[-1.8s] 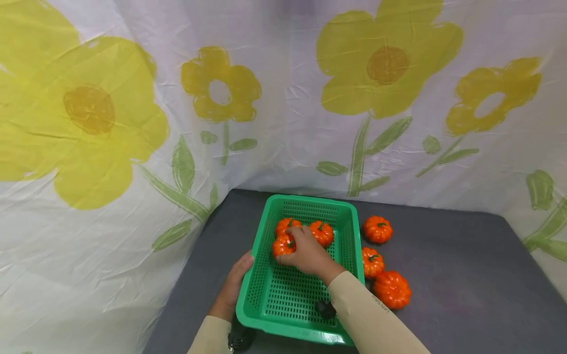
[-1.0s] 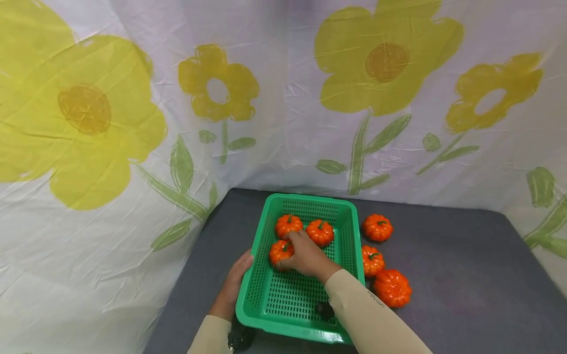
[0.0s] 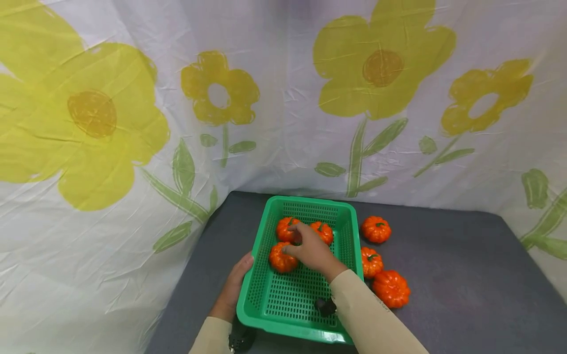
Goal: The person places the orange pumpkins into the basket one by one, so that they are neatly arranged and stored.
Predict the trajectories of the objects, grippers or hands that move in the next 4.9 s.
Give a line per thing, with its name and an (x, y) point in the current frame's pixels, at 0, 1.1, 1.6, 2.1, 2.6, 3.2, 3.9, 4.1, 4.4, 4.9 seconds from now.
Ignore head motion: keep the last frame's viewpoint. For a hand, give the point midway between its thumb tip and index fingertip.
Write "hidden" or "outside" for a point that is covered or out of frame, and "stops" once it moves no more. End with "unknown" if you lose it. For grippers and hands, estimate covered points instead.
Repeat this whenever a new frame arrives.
small orange pumpkin: (391, 289) (391, 289) (391, 289) (391, 289) (391, 289) (388, 290) (401, 285) (402, 283) (399, 279) (395, 266)
right hand: (280, 237) (313, 222) (337, 225) (366, 233) (385, 249) (373, 278) (388, 271) (389, 268) (388, 265) (383, 252)

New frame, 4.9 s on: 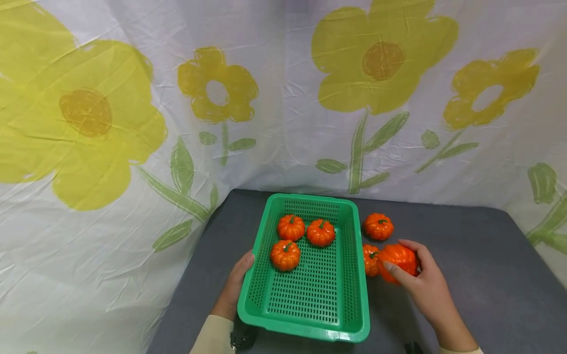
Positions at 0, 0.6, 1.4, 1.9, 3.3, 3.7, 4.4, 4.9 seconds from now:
small orange pumpkin: (397, 264) (377, 254) (351, 243) (336, 232) (313, 250) (313, 259) (316, 262) (318, 262)
right hand: (386, 249) (369, 241) (340, 232) (325, 224) (302, 247) (300, 253) (304, 249) (307, 228)

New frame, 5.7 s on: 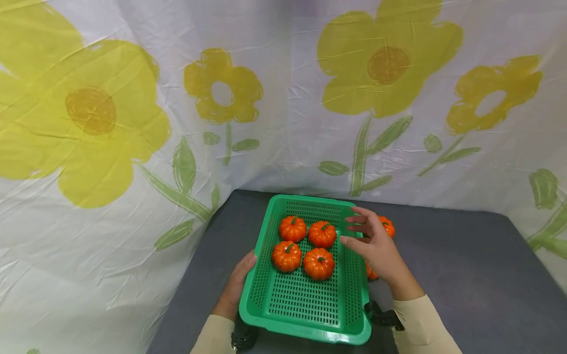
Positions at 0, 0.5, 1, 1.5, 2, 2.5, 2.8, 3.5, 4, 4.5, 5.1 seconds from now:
small orange pumpkin: (372, 269) (372, 269) (372, 269) (372, 269) (372, 269) (374, 262) (374, 262) (378, 258) (381, 252) (382, 248) (378, 245)
right hand: (341, 222) (358, 225) (366, 231) (365, 246) (364, 253) (364, 254) (363, 256) (369, 251) (374, 245) (377, 240) (373, 236)

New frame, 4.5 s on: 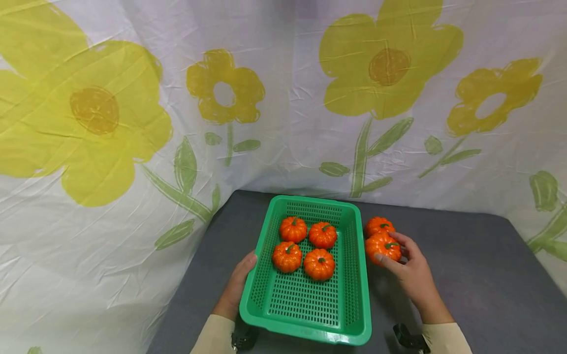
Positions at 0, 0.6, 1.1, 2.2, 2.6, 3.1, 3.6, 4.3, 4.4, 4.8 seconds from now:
small orange pumpkin: (383, 249) (379, 245) (367, 244) (342, 241) (326, 239) (302, 248) (288, 256) (282, 282) (283, 286) (283, 292)
right hand: (378, 241) (373, 237) (361, 239) (334, 236) (319, 235) (295, 242) (279, 251) (271, 283) (272, 287) (275, 292)

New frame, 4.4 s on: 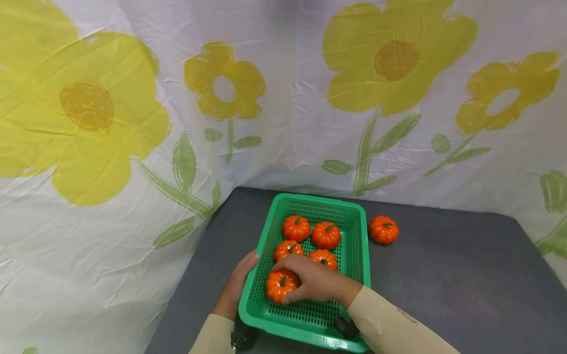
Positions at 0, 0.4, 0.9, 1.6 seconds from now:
right hand: (272, 286) (275, 292) (276, 286) (280, 267)

